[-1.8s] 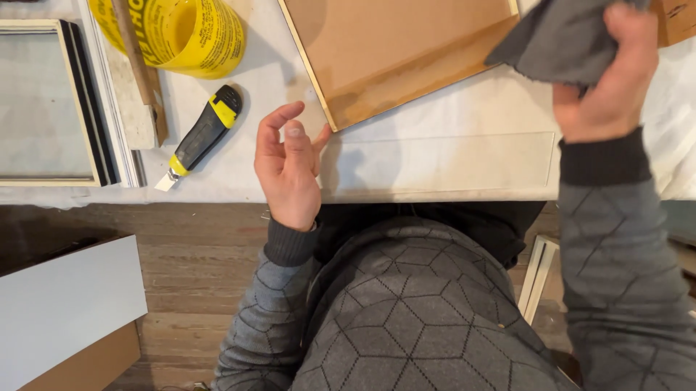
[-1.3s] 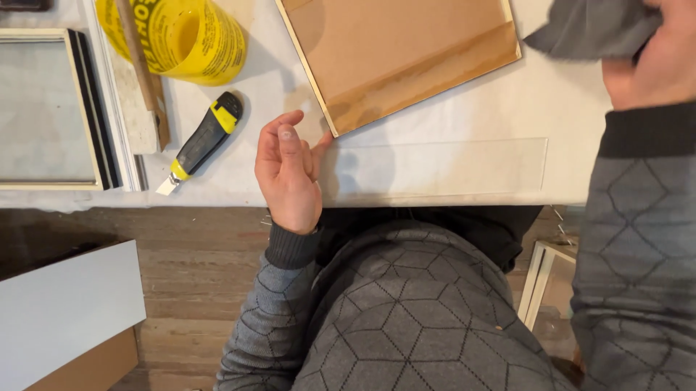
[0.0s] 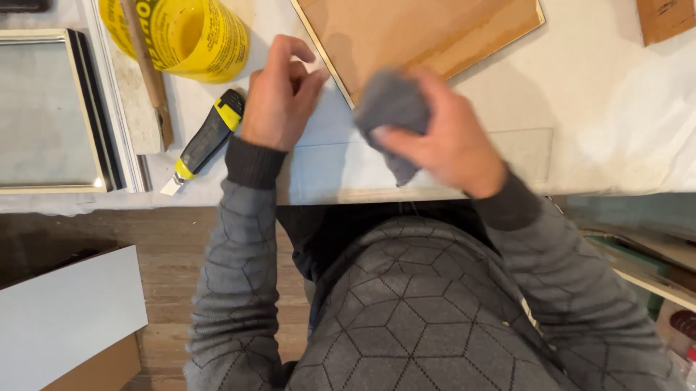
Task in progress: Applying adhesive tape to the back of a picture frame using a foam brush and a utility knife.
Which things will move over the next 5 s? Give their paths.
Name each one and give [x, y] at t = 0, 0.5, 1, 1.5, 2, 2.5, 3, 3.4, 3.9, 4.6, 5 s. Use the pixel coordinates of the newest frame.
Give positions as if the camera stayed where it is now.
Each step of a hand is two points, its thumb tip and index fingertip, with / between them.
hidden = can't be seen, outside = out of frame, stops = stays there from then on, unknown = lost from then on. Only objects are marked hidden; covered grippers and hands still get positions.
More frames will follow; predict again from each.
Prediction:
gray cloth: [391, 112] [475, 120] [451, 162] [526, 3] [378, 80] [524, 7] [347, 108] [390, 97] [356, 125] [371, 131] [322, 125]
left hand: [328, 81]/[306, 69] [443, 157]/[426, 114] [421, 161]/[414, 130] [325, 95]/[321, 69] [336, 86]/[313, 60] [340, 89]/[314, 67] [337, 91]/[315, 68] [336, 94]/[314, 70] [339, 98]/[322, 67] [339, 98]/[325, 63] [337, 95]/[323, 62]
right hand: [385, 136]/[390, 96] [493, 120]/[476, 90] [465, 157]/[465, 131] [527, 23]/[541, 1] [396, 102]/[402, 72] [525, 28]/[531, 10] [354, 139]/[356, 106] [398, 118]/[391, 88] [374, 150]/[366, 120] [384, 147]/[374, 117] [342, 160]/[331, 127]

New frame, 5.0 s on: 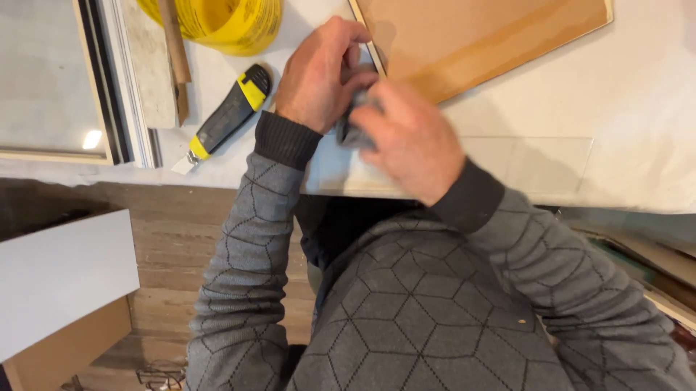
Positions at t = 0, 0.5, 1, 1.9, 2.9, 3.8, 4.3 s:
gray cloth: [357, 114] [445, 74] [618, 11] [553, 45] outside stops
picture frame with brown backing: [473, 38] [473, 38] [473, 38] [473, 38] [481, 41] [458, 37] [463, 44]
left hand: [370, 80]/[362, 40] [372, 70]/[372, 38] [377, 74]/[375, 37] [376, 77]/[374, 41] outside [371, 85]/[340, 62] [367, 109]/[343, 88]
right hand: [370, 152]/[364, 115] [445, 100]/[457, 60] [609, 16]/[617, 10] [551, 73]/[563, 45] [610, 116]/[590, 133] outside outside/[546, 17]

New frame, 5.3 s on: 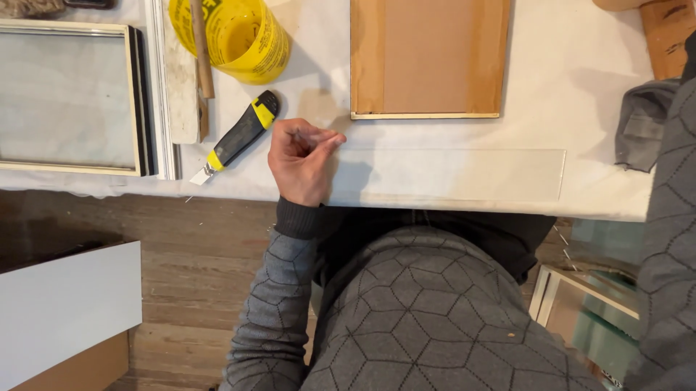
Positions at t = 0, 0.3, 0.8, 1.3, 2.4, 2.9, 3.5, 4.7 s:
roll of brown paper tape: [620, 4] [562, 23] [476, 50] [544, 80] [545, 84] [538, 86] [546, 87] [560, 84]
left hand: [336, 137]/[312, 131] [321, 131]/[317, 119] [332, 118]/[303, 85] [350, 105]/[333, 72] [352, 104]/[335, 71] [352, 102]/[342, 74] [353, 99]/[348, 79] [356, 95]/[351, 79]
right hand: [501, 13]/[502, 6] [493, 30]/[497, 7] [478, 74]/[492, 28] [533, 98]/[568, 63] [534, 106]/[570, 70] [529, 104]/[566, 68] [541, 99]/[575, 64] [436, 148]/[472, 93]

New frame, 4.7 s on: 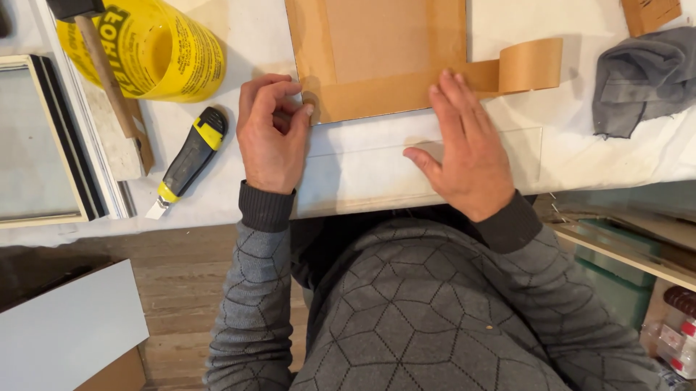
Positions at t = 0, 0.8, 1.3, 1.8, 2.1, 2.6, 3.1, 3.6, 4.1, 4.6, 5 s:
roll of brown paper tape: [530, 65] [530, 65] [530, 65] [530, 65] [530, 69] [564, 98] [273, 184] [142, 270] stops
left hand: [307, 108]/[297, 91] [307, 108]/[297, 90] [307, 111]/[296, 88] [306, 109]/[295, 88] [351, 115]/[347, 91] [451, 116]/[483, 48] [304, 264]/[269, 203] [269, 270]/[252, 239] [263, 275]/[244, 255] [255, 266]/[240, 257] [250, 266]/[238, 262]
right hand: [404, 153]/[435, 88] [409, 133]/[446, 88] [409, 127]/[454, 73] [480, 129]/[495, 96] [494, 111]/[525, 54] [546, 102]/[567, 66] [279, 146]/[257, 128] [259, 180]/[231, 163] [271, 261]/[261, 248] [264, 256]/[251, 253] [260, 254]/[248, 258]

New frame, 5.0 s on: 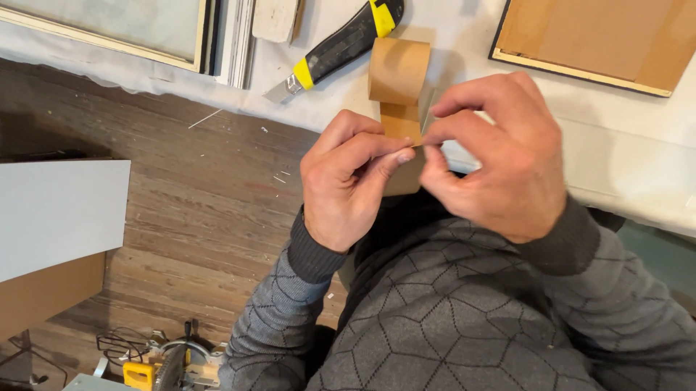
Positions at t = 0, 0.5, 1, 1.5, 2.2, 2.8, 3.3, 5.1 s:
yellow and black utility knife: [341, 46] [317, 61] [379, 73] [483, 201] [467, 250] [481, 250] [492, 241] outside
left hand: [407, 154]/[400, 142] [378, 180]/[374, 167] [369, 175]/[371, 160] [371, 156]/[374, 142] [369, 179]/[384, 169] [376, 181]/[384, 166] stops
right hand: [438, 142]/[443, 134] [343, 77]/[349, 64] [342, 141]/[355, 77] [472, 221]/[468, 183] [460, 237]/[437, 247] [476, 229]/[455, 237] [494, 226]/[459, 228] unknown

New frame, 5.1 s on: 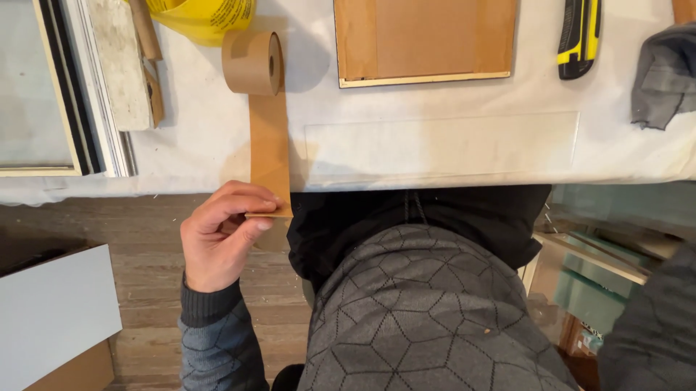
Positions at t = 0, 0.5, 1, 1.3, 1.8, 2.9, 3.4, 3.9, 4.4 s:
orange and black utility knife: hidden [608, 50] [485, 142] [394, 209] [335, 210] hidden hidden hidden hidden
strip of brown paper tape: hidden hidden hidden hidden hidden [286, 214] [211, 238] [256, 277] [384, 191]
left hand: [272, 221]/[269, 207] [277, 223]/[276, 208] [268, 219]/[268, 202] [274, 217]/[271, 196] [278, 214]/[272, 203] [281, 216]/[276, 205] [205, 220]/[197, 205] [186, 217]/[63, 226] [394, 168]/[336, 103]

